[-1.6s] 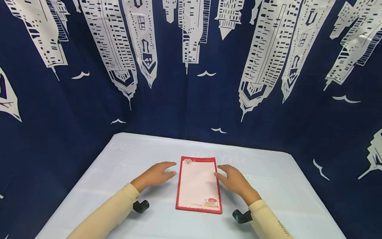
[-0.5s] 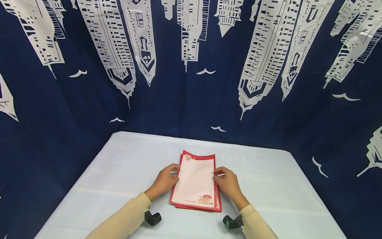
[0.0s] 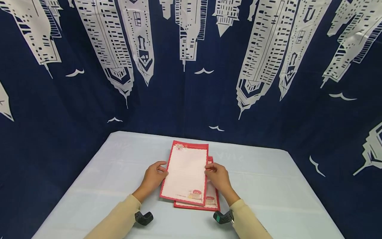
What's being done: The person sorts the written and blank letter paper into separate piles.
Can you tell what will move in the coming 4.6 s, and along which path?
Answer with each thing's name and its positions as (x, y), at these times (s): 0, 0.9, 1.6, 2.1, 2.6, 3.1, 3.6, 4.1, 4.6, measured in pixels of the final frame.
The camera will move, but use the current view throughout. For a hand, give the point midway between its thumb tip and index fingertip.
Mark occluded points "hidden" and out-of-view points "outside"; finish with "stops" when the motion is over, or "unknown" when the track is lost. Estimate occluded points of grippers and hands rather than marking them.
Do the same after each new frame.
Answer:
red-bordered blank letter paper: (186, 172) (142, 180) stops
red-bordered written letter paper: (202, 186) (202, 186) (202, 186) (202, 186) (196, 180) (195, 179) (207, 175) (232, 177) (243, 188)
left hand: (171, 168) (126, 178) (153, 170) (181, 173) (184, 175) (183, 172) (192, 168) (216, 169) (230, 182)
right hand: (209, 169) (165, 177) (198, 169) (221, 178) (217, 177) (217, 177) (230, 171) (256, 176) (267, 186)

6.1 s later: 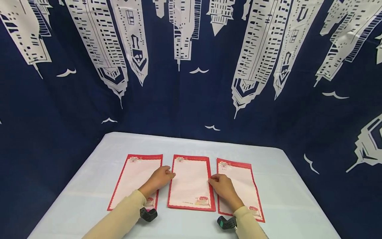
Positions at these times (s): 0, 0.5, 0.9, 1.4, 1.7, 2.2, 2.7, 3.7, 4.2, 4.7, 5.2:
red-bordered blank letter paper: (191, 181) (191, 181) (189, 175) (162, 174) (143, 179) (136, 182) stops
red-bordered written letter paper: hidden hidden hidden (191, 181) (191, 181) (191, 181) (191, 181) (191, 182) (192, 181) (210, 177) (233, 183)
left hand: (177, 171) (178, 171) (172, 167) (147, 168) (129, 173) (121, 175) (133, 171) (179, 172) (177, 169) (194, 167) (218, 169)
right hand: (213, 180) (214, 177) (212, 171) (187, 167) (169, 173) (162, 178) (177, 171) (212, 179) (214, 175) (233, 172) (256, 178)

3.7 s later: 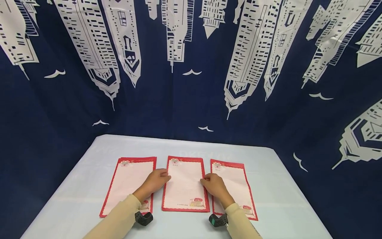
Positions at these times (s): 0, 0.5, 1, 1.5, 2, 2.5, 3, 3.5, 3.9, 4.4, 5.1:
red-bordered written letter paper: (186, 183) (186, 182) (204, 178) (227, 183) (233, 187) stops
red-bordered blank letter paper: hidden hidden (186, 184) (186, 184) (186, 184) (186, 184) (186, 184) (185, 183) (186, 183) (184, 180) (157, 177)
left hand: (173, 174) (171, 171) (188, 168) (212, 170) (218, 176) (210, 173) (180, 171) (173, 173) (174, 173) (169, 169) (141, 171)
right hand: (206, 180) (208, 176) (226, 172) (249, 177) (255, 182) (252, 181) (220, 176) (207, 176) (208, 175) (206, 171) (181, 168)

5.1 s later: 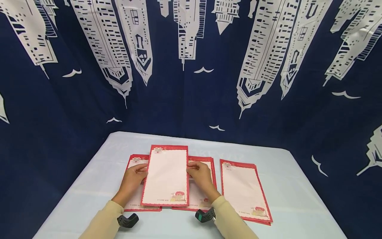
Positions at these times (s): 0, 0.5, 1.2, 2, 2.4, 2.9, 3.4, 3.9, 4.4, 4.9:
red-bordered blank letter paper: (167, 175) (143, 182) (143, 187) stops
red-bordered written letter paper: (195, 183) (195, 183) (195, 183) (195, 182) (195, 182) (195, 179) (224, 180) (241, 187) (244, 190) (244, 191)
left hand: (151, 168) (129, 175) (139, 170) (183, 171) (183, 172) (182, 168) (207, 173) (226, 182) (229, 182) (213, 175)
right hand: (191, 167) (170, 175) (181, 174) (216, 177) (215, 176) (218, 173) (248, 176) (265, 182) (268, 185) (246, 177)

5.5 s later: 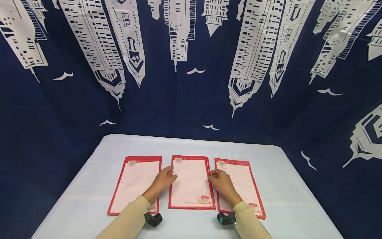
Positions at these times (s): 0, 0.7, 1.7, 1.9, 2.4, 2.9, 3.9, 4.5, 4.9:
red-bordered blank letter paper: (190, 181) (190, 181) (148, 183) (141, 183) (137, 185) stops
left hand: (179, 171) (179, 172) (133, 177) (126, 178) (120, 180) (151, 173) (178, 174) (175, 171) (181, 167)
right hand: (213, 175) (211, 174) (171, 176) (165, 178) (163, 179) (188, 171) (209, 176) (209, 172) (217, 168)

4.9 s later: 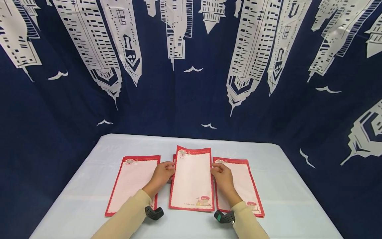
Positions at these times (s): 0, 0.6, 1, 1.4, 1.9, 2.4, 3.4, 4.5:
red-bordered written letter paper: (193, 178) (231, 180) (238, 183) (237, 186) stops
red-bordered blank letter paper: hidden (192, 181) (192, 181) (192, 181) (192, 181) (192, 181) (190, 179) (142, 181)
left hand: (179, 167) (216, 168) (222, 171) (221, 176) (215, 171) (187, 167) (176, 168) (128, 171)
right hand: (216, 167) (252, 170) (261, 175) (260, 178) (250, 174) (217, 174) (213, 169) (166, 171)

